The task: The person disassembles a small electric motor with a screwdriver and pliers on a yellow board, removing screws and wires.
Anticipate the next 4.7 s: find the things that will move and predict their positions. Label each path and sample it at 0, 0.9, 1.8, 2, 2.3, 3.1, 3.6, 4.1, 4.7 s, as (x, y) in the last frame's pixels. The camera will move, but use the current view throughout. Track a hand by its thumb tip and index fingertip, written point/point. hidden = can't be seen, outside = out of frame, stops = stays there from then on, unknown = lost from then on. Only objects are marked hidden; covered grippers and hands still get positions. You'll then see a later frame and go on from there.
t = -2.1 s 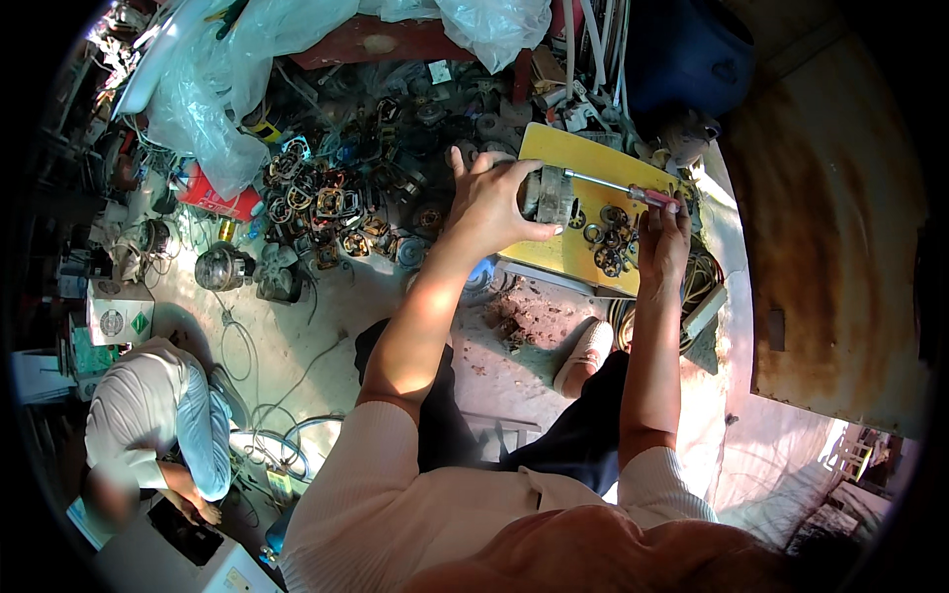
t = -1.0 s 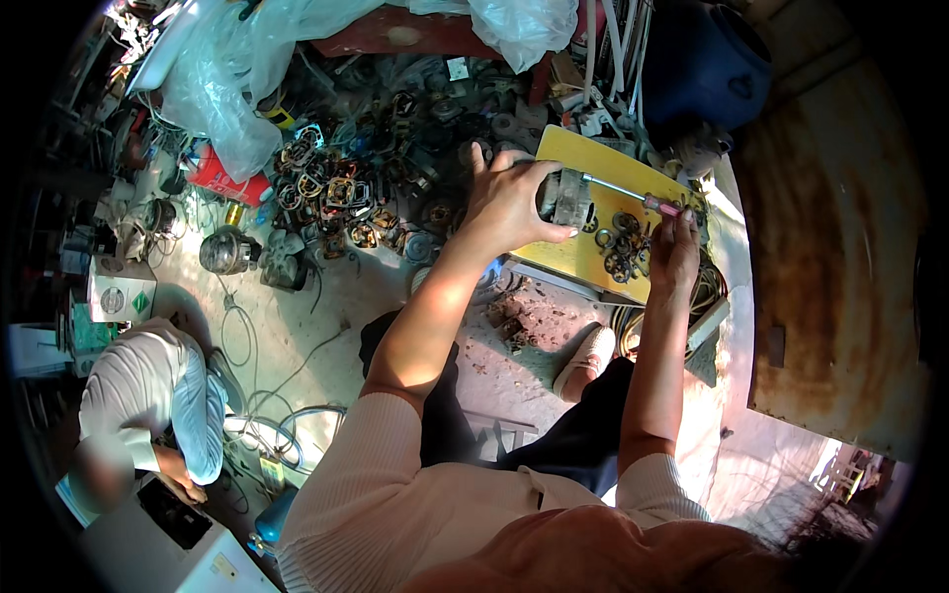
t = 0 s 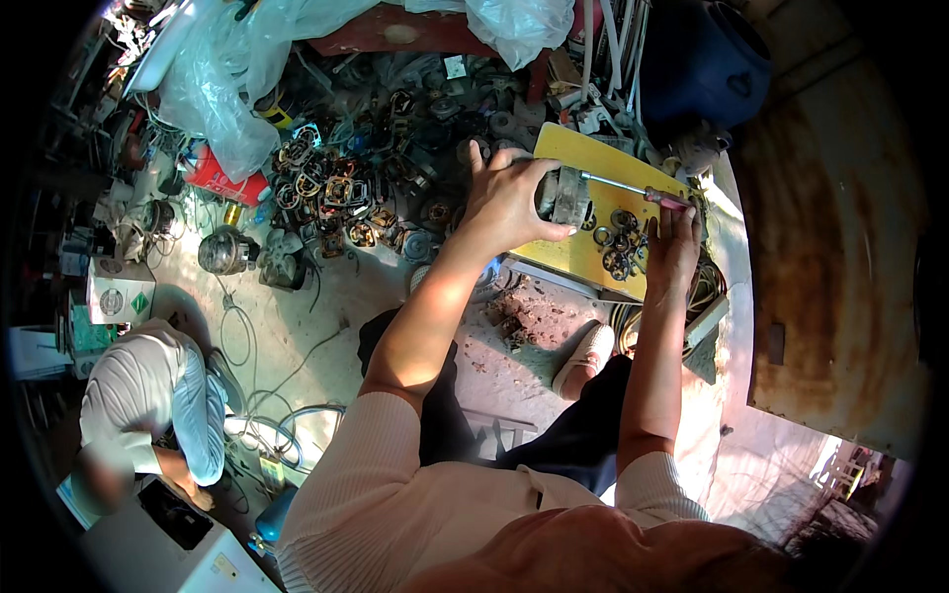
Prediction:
pink-handled screwdriver: (641, 191) (637, 197) (683, 237) hidden hidden hidden hidden hidden hidden
dark-handled pliers: hidden hidden (669, 236) (670, 230) (668, 225) (682, 198) (584, 127) (568, 123) (550, 122)
left hand: (564, 233)/(558, 164) (565, 233)/(560, 164) (557, 232)/(558, 164) (556, 231)/(554, 163) (558, 233)/(554, 163) (562, 231)/(552, 164) (575, 235)/(548, 155) (574, 237)/(530, 136) (571, 232)/(527, 136)
right hand: (690, 209)/(687, 200) (684, 211)/(685, 203) (678, 252)/(689, 260) (657, 253)/(668, 255) (647, 253)/(660, 251) (690, 220)/(688, 212) (605, 122)/(614, 107) (577, 116)/(587, 101) (553, 113)/(559, 98)

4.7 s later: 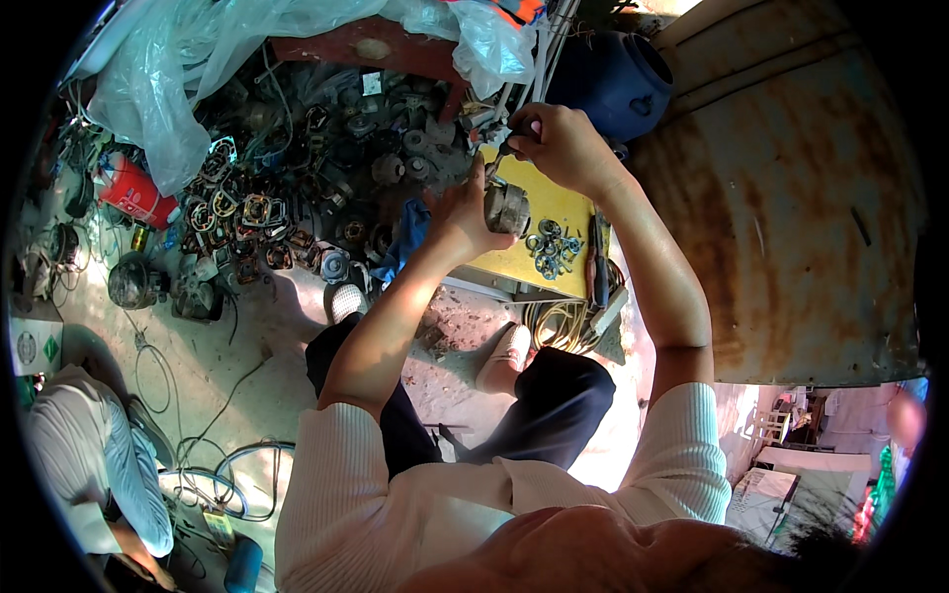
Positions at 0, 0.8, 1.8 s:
small gray electric motor: (506, 209) (499, 208) (516, 230)
dark-handled pliers: (507, 147) (490, 138) (540, 173)
left hand: (510, 241)/(471, 156) (516, 227)/(471, 157) (522, 246)/(499, 178)
right hand: (513, 139)/(516, 127) (496, 136)/(509, 128) (553, 164)/(566, 160)

